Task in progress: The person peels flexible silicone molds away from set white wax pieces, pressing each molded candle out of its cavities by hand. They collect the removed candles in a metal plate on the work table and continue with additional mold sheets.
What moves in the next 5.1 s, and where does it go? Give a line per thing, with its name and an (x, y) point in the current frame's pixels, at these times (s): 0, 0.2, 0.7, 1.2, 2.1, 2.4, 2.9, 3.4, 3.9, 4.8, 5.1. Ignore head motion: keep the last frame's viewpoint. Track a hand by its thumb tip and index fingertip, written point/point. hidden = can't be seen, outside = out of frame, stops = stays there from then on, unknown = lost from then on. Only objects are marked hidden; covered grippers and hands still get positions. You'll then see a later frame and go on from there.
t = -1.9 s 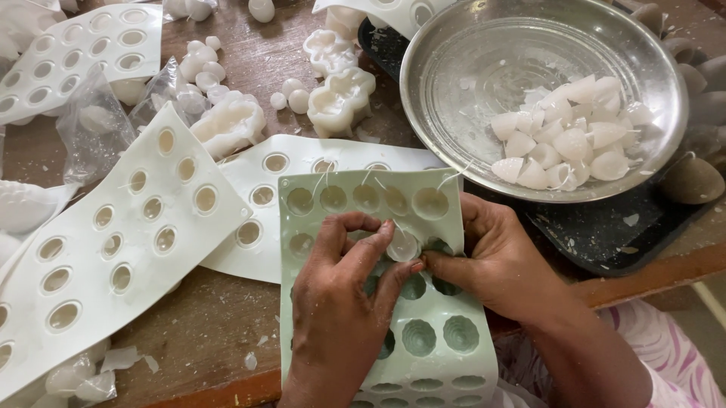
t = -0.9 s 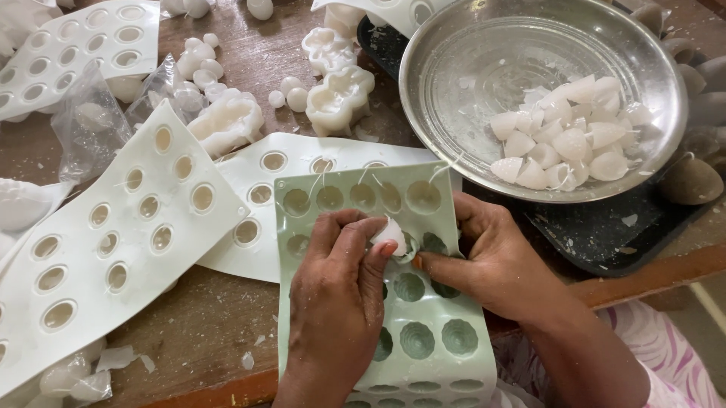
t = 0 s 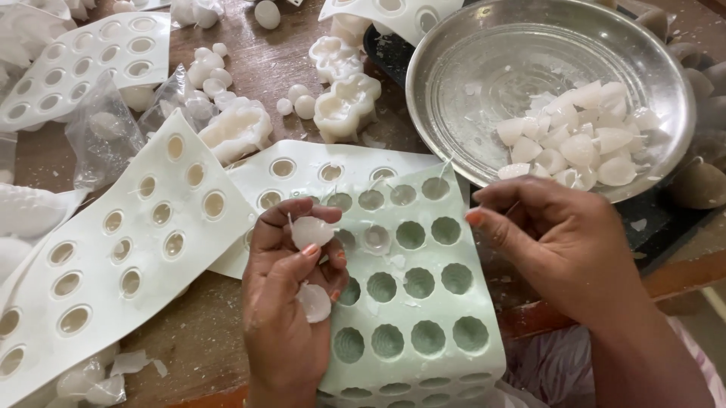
green silicone mold sheet: (403, 283) (403, 283) (403, 283) (403, 283) (403, 283) (399, 311) (391, 300) (386, 277) stops
small white wax candle: (311, 232) (321, 245) (415, 239) hidden hidden hidden hidden hidden hidden hidden hidden
small white wax candle: (377, 238) (377, 238) (377, 238) (377, 238) (377, 238) (381, 243) (385, 251) (379, 256) (384, 265) (385, 250) (380, 244)
small white wax candle: (339, 203) (339, 203) (339, 203) (339, 203) (339, 203) (301, 228) (302, 225) (302, 211) (309, 206) (303, 206) (302, 209)
small white wax candle: (371, 199) (371, 199) (371, 199) (371, 199) (371, 199) (333, 221) (334, 220) (331, 207) (338, 208) (332, 205) (331, 205)
small white wax candle: (403, 195) (403, 195) (403, 195) (403, 195) (403, 195) (367, 211) (369, 212) (362, 204) (367, 209) (363, 204) (363, 199)
left hand: (304, 252)/(307, 205) (268, 236)/(312, 209) (342, 213)/(399, 177) outside (515, 351)/(473, 324) (380, 283)/(368, 248) (385, 289)/(358, 239) (386, 275)/(355, 234) (381, 279)/(355, 240) (375, 265)/(365, 238) (365, 266)/(366, 241)
right hand: (470, 236)/(463, 212) (446, 258)/(443, 225) (416, 245)/(402, 196) (393, 134)/(410, 125) (439, 230)/(474, 227) (427, 245)/(462, 232) (406, 280)/(407, 221) (410, 256)/(407, 219) (414, 259)/(409, 225) (394, 273)/(392, 242) (398, 257)/(397, 227)

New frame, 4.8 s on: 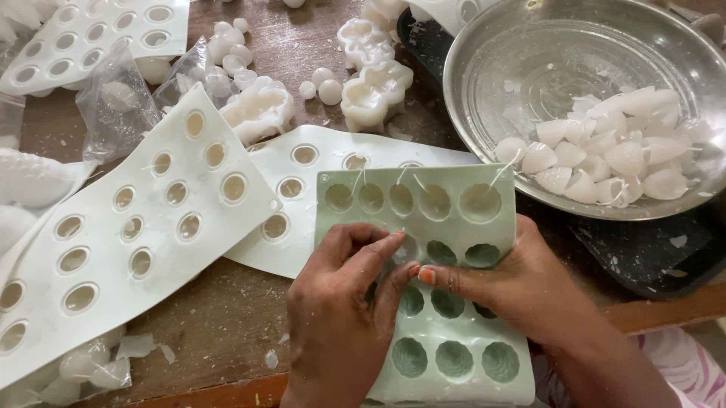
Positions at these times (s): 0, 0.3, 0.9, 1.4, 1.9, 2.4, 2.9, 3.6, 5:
green silicone mold sheet: (422, 286) (422, 283) (424, 285) (423, 286) (423, 286) (422, 283) (427, 287) (446, 287) (428, 291)
small white wax candle: (405, 249) (402, 243) (406, 246) (405, 245) (407, 249) (406, 249) (411, 245) (422, 244) (414, 270)
small white wax candle: (338, 197) (336, 200) (337, 202) (332, 201) (332, 206) (331, 204) (334, 203) hidden (360, 205)
small white wax candle: (370, 198) (368, 198) (369, 200) (366, 200) (366, 204) (365, 201) (369, 200) (415, 194) (389, 211)
small white wax candle: (400, 199) (400, 194) (402, 196) (401, 196) (399, 201) (400, 197) (402, 197) (450, 191) (410, 216)
left hand: (411, 267)/(401, 236) (399, 267)/(402, 240) (378, 269)/(400, 246) (422, 287)/(430, 270) (421, 297)/(412, 283) (408, 300)/(415, 285) (419, 280)/(423, 266) (413, 204)/(408, 172) (429, 287)/(407, 236)
right hand: (429, 277)/(426, 243) (436, 260)/(431, 227) (441, 245)/(429, 231) (442, 246)/(429, 231) (439, 248)/(427, 233) (438, 246)/(428, 232) (440, 243)/(427, 226) (452, 248)/(441, 221) (453, 255)/(448, 211)

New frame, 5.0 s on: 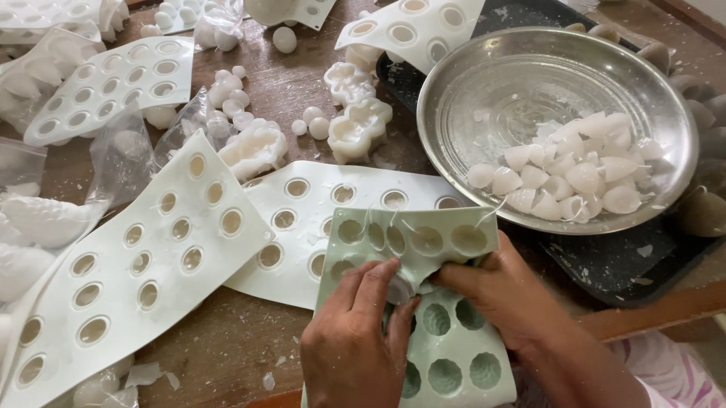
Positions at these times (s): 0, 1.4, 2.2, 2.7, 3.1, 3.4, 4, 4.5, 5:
small white wax candle: (397, 289) (333, 268) (349, 269) (359, 270) (360, 270) (384, 280) (457, 203) (527, 128) (527, 128)
small white wax candle: hidden hidden hidden hidden hidden hidden (367, 273) (385, 284) (394, 281)
small white wax candle: hidden hidden hidden hidden hidden hidden (335, 272) (353, 279) (360, 281)
small white wax candle: (395, 239) (391, 228) (396, 232) (399, 232) (398, 232) (401, 231) (401, 231) (420, 239) hidden
left hand: (414, 304)/(391, 258) (347, 273)/(324, 215) (352, 267)/(344, 224) (366, 270)/(354, 229) (370, 279)/(356, 224) (391, 285)/(367, 228) (344, 281)/(297, 236) (371, 283)/(362, 264) (378, 291)/(365, 259)
right hand: (437, 273)/(431, 232) (418, 294)/(395, 264) (397, 322)/(379, 281) (395, 331)/(395, 284) (402, 324)/(389, 284) (404, 308)/(394, 248) (519, 179)/(540, 128) (395, 319)/(388, 274) (388, 313)/(391, 260)

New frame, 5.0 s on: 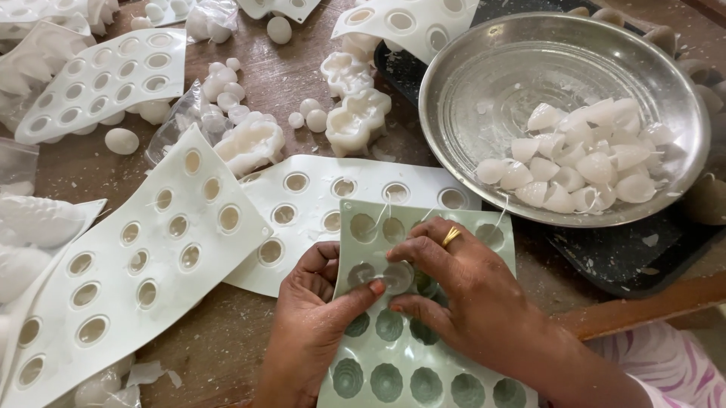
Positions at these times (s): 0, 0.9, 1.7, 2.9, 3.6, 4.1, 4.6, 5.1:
small white wax candle: (397, 275) (393, 274) (394, 266) (398, 271) (397, 264) (412, 283) hidden hidden
left hand: (380, 286)/(367, 253) (389, 290)/(375, 249) (388, 283)/(372, 243) (390, 289)/(375, 245) (382, 291)/(368, 254) (374, 297)/(371, 255) (370, 293)/(377, 272) (375, 280)/(380, 263)
right hand: (392, 309)/(393, 254) (398, 302)/(394, 260) (393, 295)/(394, 247) (394, 297)/(405, 258) (395, 288)/(385, 233) (381, 311)/(373, 246) (385, 307)/(377, 250) (397, 288)/(382, 241)

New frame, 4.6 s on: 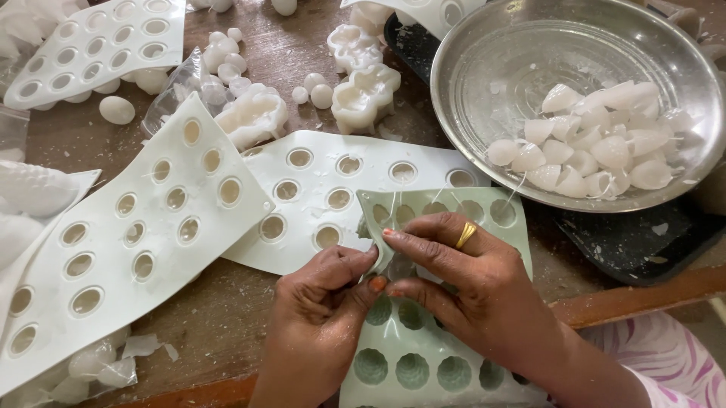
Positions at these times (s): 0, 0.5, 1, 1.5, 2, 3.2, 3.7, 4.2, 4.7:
green silicone mold sheet: (442, 306) (439, 307) (441, 306) (441, 304) (466, 321) (461, 317) (462, 313) (464, 309) (450, 318)
small white wax candle: hidden hidden hidden hidden (385, 261) (391, 267) (384, 265) (386, 281) (415, 258)
small white wax candle: hidden (429, 212) (429, 212) (443, 236) (456, 258) hidden hidden hidden hidden
left hand: (378, 283)/(386, 261) (383, 269)/(388, 252) (369, 264)/(373, 249) (367, 262)/(368, 247) (392, 249)/(368, 243) (375, 243)/(372, 257) (368, 237)/(369, 250) (369, 242)/(370, 251) (355, 236)/(364, 248)
right hand: (394, 297)/(388, 238) (408, 278)/(394, 229) (419, 277)/(392, 260) (436, 255)/(408, 239) (548, 144)/(531, 111) (393, 288)/(406, 248) (391, 290)/(376, 251) (390, 289)/(379, 268) (397, 278)/(417, 242)

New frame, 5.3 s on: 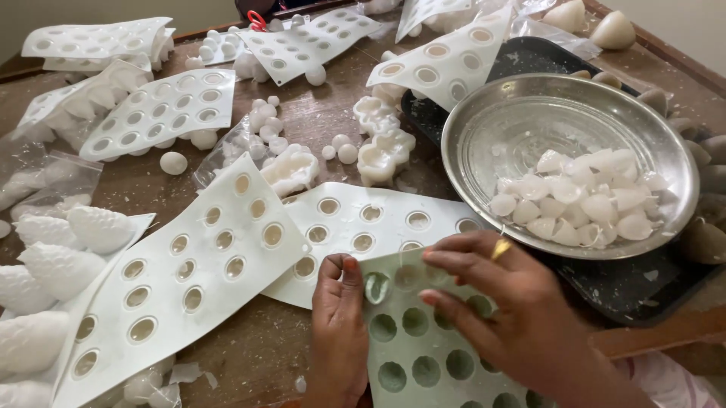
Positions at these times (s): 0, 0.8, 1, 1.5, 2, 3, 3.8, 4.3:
green silicone mold sheet: (454, 338) (460, 341) (463, 341) (469, 328) (467, 339) (470, 350) (457, 342) (460, 338)
small white wax candle: (408, 278) (419, 283) (423, 283) (511, 196) hidden hidden hidden hidden
small white wax candle: hidden hidden hidden (448, 275) (460, 285) (444, 295) (431, 287) (433, 276)
left hand: (346, 261)/(368, 264) (401, 276)/(383, 254) (400, 275)/(382, 254) (401, 277)/(412, 263) (429, 294)/(418, 257) (422, 307)/(407, 279) (413, 283)/(411, 283) (404, 280)/(397, 281)
right hand: (427, 301)/(424, 260) (411, 307)/(413, 262) (412, 311)/(413, 267) (488, 219)/(486, 191) (456, 314)/(443, 250) (459, 292)/(455, 274) (422, 309)/(429, 262) (435, 299)/(429, 265)

